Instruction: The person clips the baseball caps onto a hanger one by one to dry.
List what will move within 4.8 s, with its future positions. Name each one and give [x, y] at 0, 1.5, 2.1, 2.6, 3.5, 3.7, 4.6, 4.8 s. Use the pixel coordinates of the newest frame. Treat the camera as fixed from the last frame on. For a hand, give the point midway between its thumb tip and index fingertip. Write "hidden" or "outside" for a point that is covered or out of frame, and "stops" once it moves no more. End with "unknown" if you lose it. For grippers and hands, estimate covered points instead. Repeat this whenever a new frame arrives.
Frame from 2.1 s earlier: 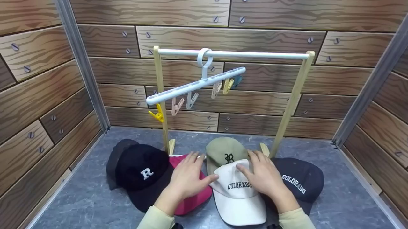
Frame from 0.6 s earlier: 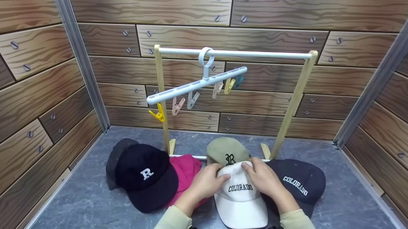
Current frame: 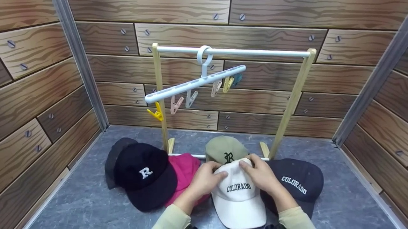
white Colorado baseball cap: [238, 192] [233, 194] [232, 193] [233, 193] [231, 193] stops
left hand: [230, 172] [229, 168] [228, 167] [230, 167] [229, 163] stops

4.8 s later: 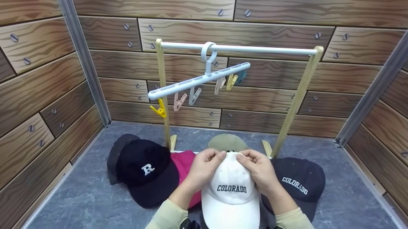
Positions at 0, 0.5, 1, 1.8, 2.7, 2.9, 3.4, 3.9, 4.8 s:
white Colorado baseball cap: [231, 191] [231, 188] [229, 184] [226, 172] [227, 158] [226, 154] [226, 146] [227, 139] [228, 129]
left hand: [230, 159] [230, 156] [230, 151] [227, 143] [228, 129] [227, 125] [227, 118] [228, 112] [228, 102]
right hand: [242, 159] [240, 156] [239, 152] [237, 143] [238, 130] [237, 126] [238, 119] [239, 112] [239, 102]

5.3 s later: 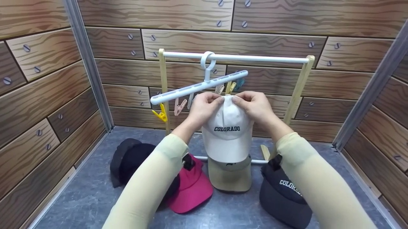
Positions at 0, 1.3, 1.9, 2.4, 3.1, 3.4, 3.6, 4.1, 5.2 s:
left hand: [229, 102] [230, 102] [229, 103] [230, 104] [231, 105] [231, 105] [231, 106] [231, 107] [235, 110]
right hand: [238, 103] [239, 100] [241, 94] [247, 87] [245, 87] [245, 87] [246, 86] [247, 87] [249, 93]

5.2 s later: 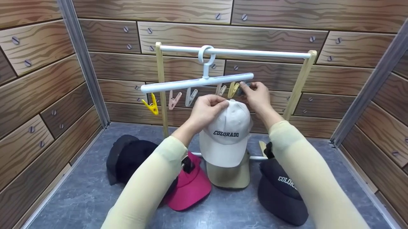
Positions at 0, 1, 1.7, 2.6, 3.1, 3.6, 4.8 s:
white Colorado baseball cap: [226, 134] [224, 137] [224, 139] [227, 142] stops
left hand: [234, 107] [234, 111] [234, 114] [237, 116] [235, 118] [232, 119] [231, 117]
right hand: [248, 89] [251, 96] [251, 98] [251, 101] [248, 104] [245, 106] [242, 107]

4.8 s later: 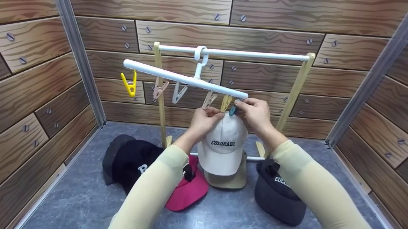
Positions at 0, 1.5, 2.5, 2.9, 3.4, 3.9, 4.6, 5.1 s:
left hand: [229, 117] [227, 116] [226, 119] [225, 121] [223, 124] [221, 128] [216, 136] [213, 141]
right hand: [240, 107] [238, 109] [238, 109] [237, 110] [238, 112] [239, 118] [238, 128] [238, 134]

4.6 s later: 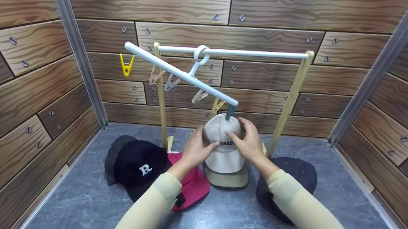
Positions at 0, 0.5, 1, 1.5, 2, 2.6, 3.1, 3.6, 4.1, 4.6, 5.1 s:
left hand: [216, 136] [214, 140] [207, 148] [201, 153] [197, 155] [194, 158] [191, 158] [187, 155] [185, 157] [184, 159] [182, 162]
right hand: [238, 127] [238, 133] [238, 139] [236, 147] [232, 150] [221, 155] [209, 157] [202, 156] [199, 155] [195, 155] [191, 157]

